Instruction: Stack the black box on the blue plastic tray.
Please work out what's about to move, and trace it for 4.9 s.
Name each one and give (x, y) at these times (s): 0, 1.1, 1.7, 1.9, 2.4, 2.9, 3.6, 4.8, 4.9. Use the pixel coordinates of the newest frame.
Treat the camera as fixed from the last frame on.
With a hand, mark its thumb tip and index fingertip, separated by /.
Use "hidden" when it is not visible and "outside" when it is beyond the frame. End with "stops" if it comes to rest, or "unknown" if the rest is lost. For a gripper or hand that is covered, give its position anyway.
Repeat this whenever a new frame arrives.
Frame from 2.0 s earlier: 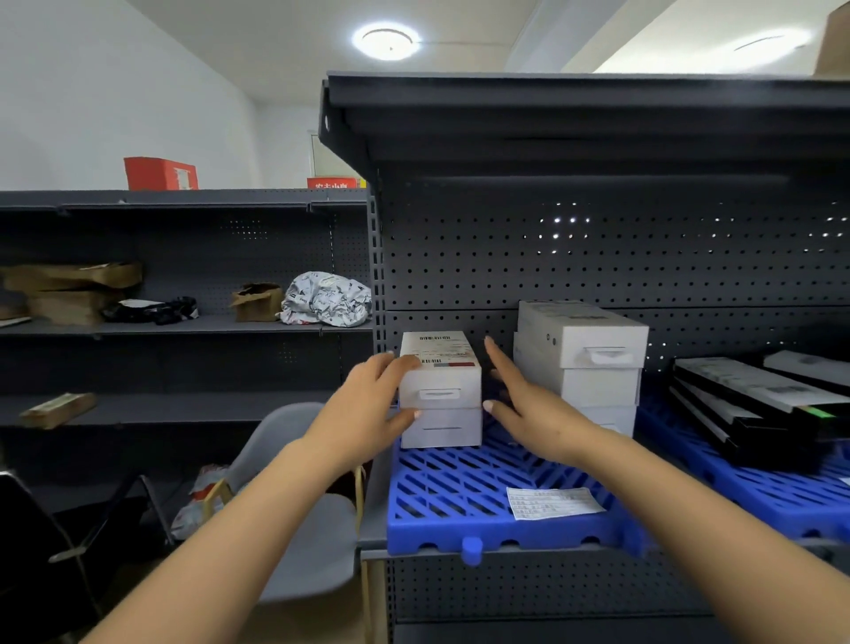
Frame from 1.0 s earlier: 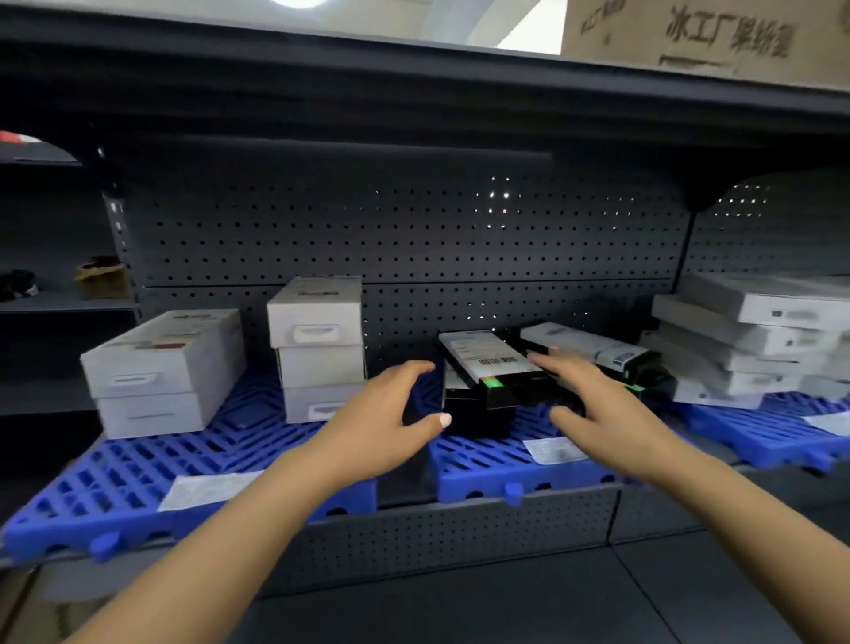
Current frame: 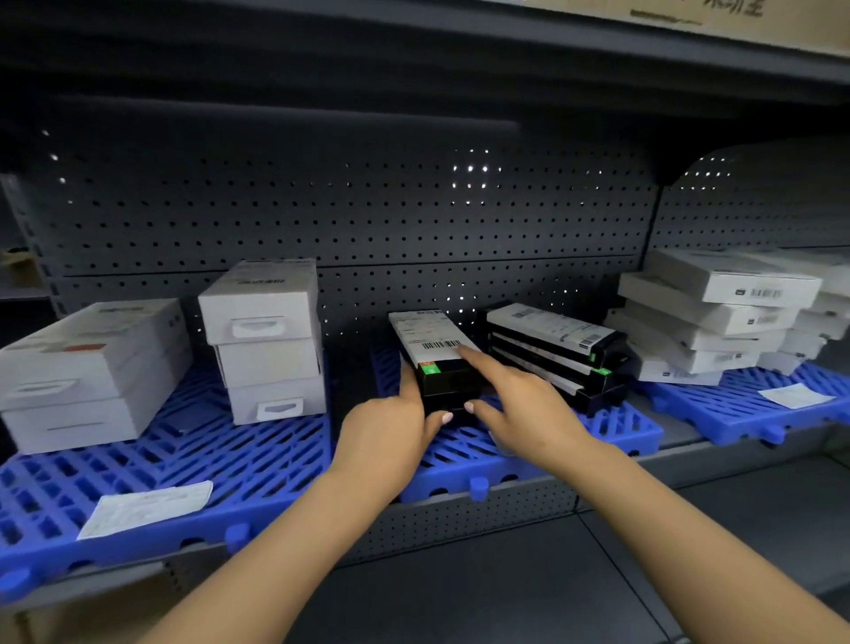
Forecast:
stack of black boxes: (436, 361) (425, 352) (427, 349) (427, 350) (424, 349) (424, 349) (424, 350) (450, 344) (450, 344)
black box with white label: (555, 332) (555, 332) (555, 332) (555, 332) (555, 332) (555, 332) (555, 332) (530, 324) (523, 323)
left hand: (444, 403)/(410, 341) (435, 362)/(400, 327) (418, 361)/(415, 318) (419, 373)/(411, 316) (416, 378)/(415, 312) (415, 380)/(412, 314) (411, 389)/(408, 316) (577, 392)/(566, 319) (570, 388)/(558, 318)
right hand: (463, 394)/(456, 333) (462, 381)/(437, 318) (452, 367)/(439, 317) (453, 366)/(440, 317) (441, 377)/(433, 317) (443, 378)/(433, 317) (451, 374)/(442, 303) (600, 386)/(585, 319) (590, 380)/(575, 315)

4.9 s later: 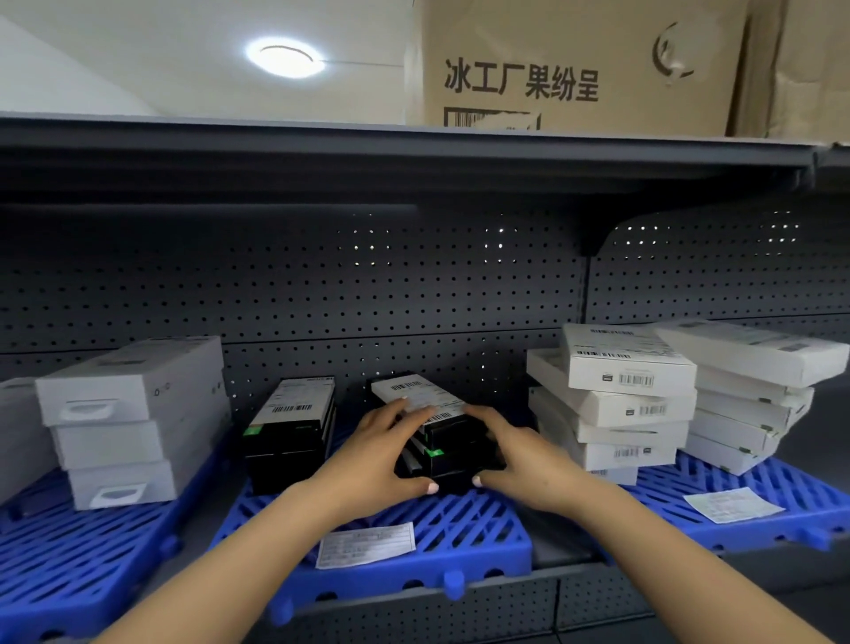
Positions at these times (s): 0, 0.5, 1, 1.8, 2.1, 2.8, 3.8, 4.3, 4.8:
black box with white label: (425, 402) (425, 400) (439, 400) (439, 401) (440, 403) (440, 402) (438, 382) (428, 383) (448, 403)
left hand: (439, 483)/(437, 400) (445, 484)/(420, 390) (446, 447)/(430, 390) (440, 450)/(415, 389) (443, 469)/(412, 389) (438, 461)/(400, 386) (412, 429)/(429, 386) (420, 418)/(413, 377) (393, 420)/(415, 397)
right hand: (473, 473)/(461, 397) (459, 450)/(453, 394) (465, 446)/(463, 399) (464, 433)/(462, 393) (460, 457)/(467, 388) (458, 457)/(460, 394) (465, 416)/(453, 358) (468, 401)/(455, 373) (474, 430)/(468, 397)

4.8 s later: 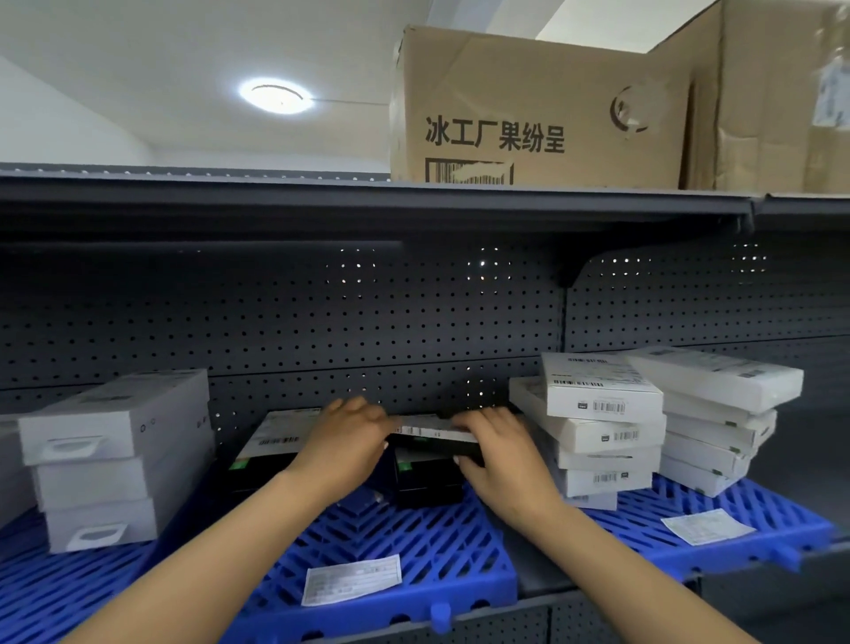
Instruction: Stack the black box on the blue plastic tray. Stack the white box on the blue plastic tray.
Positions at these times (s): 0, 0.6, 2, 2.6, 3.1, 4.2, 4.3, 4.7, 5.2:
black box with white label: (433, 433) (436, 436) (421, 424) stops
stack of white barcode boxes: (592, 426) (592, 426) (592, 426) (592, 426) (592, 426) (565, 423) (561, 421) (550, 413) (542, 410)
left hand: (379, 451)/(400, 428) (414, 423)/(413, 427) (419, 480)/(406, 422) (418, 469)/(405, 420) (499, 495)/(476, 394) (555, 479)/(538, 489) (558, 476)/(539, 486) (563, 465)/(544, 458) (547, 458)/(528, 459)
right hand: (459, 459)/(452, 426) (471, 470)/(451, 428) (458, 482)/(436, 430) (453, 481)/(446, 420) (591, 555)/(563, 474) (606, 471)/(593, 444) (599, 466)/(586, 443) (584, 461)/(575, 449) (577, 447)/(571, 447)

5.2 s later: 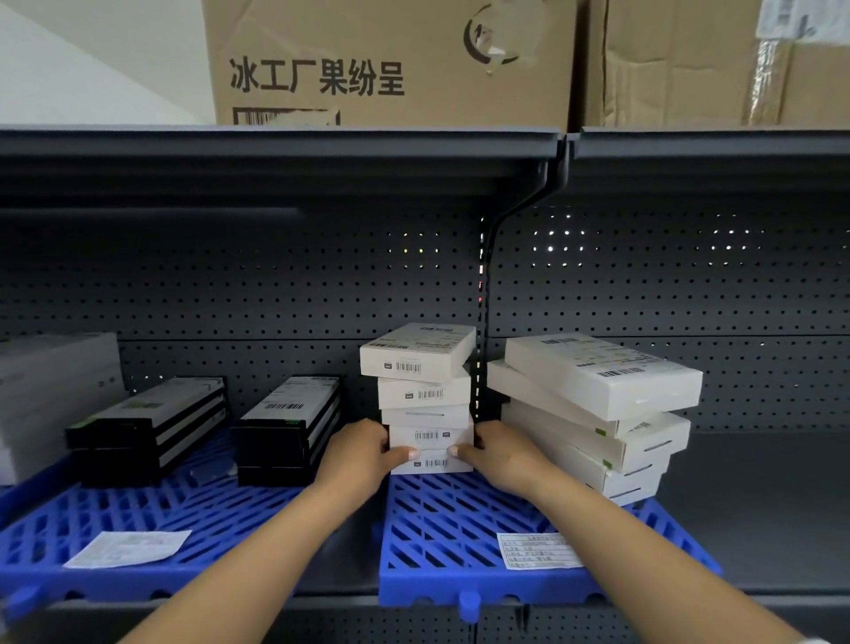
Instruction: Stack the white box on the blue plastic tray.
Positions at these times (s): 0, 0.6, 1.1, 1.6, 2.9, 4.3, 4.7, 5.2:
left hand: (418, 450)/(405, 450) (400, 422)/(406, 400) (399, 423)/(403, 403) (413, 405)/(395, 378) (393, 379)/(386, 343) (515, 454)/(488, 334) (620, 509)/(570, 394) (649, 505)/(578, 435)
right hand: (449, 443)/(456, 442) (462, 406)/(457, 397) (466, 404)/(457, 397) (467, 399)/(459, 374) (456, 362)/(454, 330) (603, 493)/(574, 398) (803, 610)/(750, 476) (746, 514)/(731, 437)

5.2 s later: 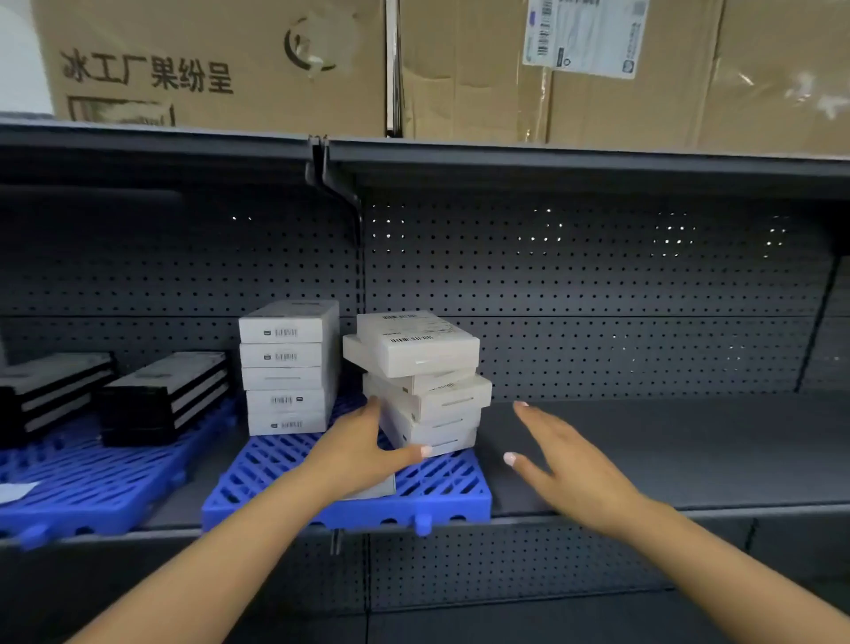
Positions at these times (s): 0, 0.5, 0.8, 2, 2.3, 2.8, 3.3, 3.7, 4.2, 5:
stack of plain white boxes: (420, 381) (420, 382) (415, 375) (418, 367) (417, 367) (419, 367) (421, 366) stops
left hand: (433, 447)/(403, 395) (412, 431)/(390, 396) (400, 419)/(401, 402) (407, 389)/(394, 363) (402, 375)/(400, 358) (403, 374)/(396, 356) (407, 360)/(400, 361) (404, 363)/(393, 354) (389, 342)/(370, 301) (404, 343)/(412, 314)
right hand: (506, 451)/(514, 394) (456, 430)/(456, 429) (451, 421)/(447, 421) (453, 385)/(465, 355) (453, 371)/(450, 353) (453, 370)/(447, 356) (459, 358)/(451, 338) (455, 361)/(453, 343) (438, 339)/(447, 302) (458, 335)/(454, 313)

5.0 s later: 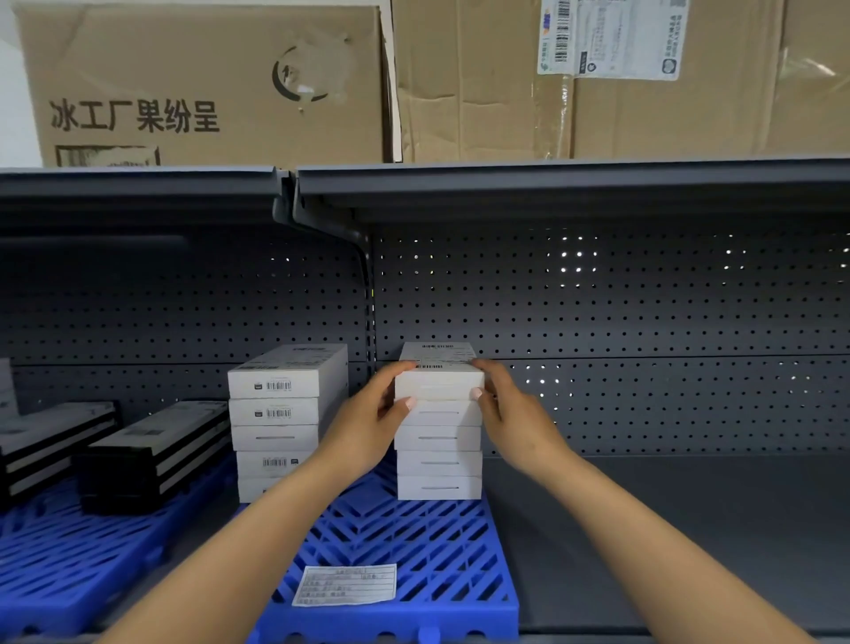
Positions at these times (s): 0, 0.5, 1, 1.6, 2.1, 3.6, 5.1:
stack of white barcode boxes: (284, 421) (284, 421) (284, 421) (284, 421) (284, 421) (301, 424) (222, 419)
left hand: (413, 398)/(420, 363) (416, 400)/(414, 351) (428, 436)/(424, 401) (424, 488)/(423, 451) (413, 488)/(407, 447) (275, 511)/(290, 456) (78, 473)/(88, 399)
right hand: (477, 387)/(472, 360) (470, 393)/(471, 360) (462, 443)/(460, 421) (457, 491)/(462, 443) (465, 501)/(462, 466) (314, 490)/(325, 468) (145, 483)/(180, 410)

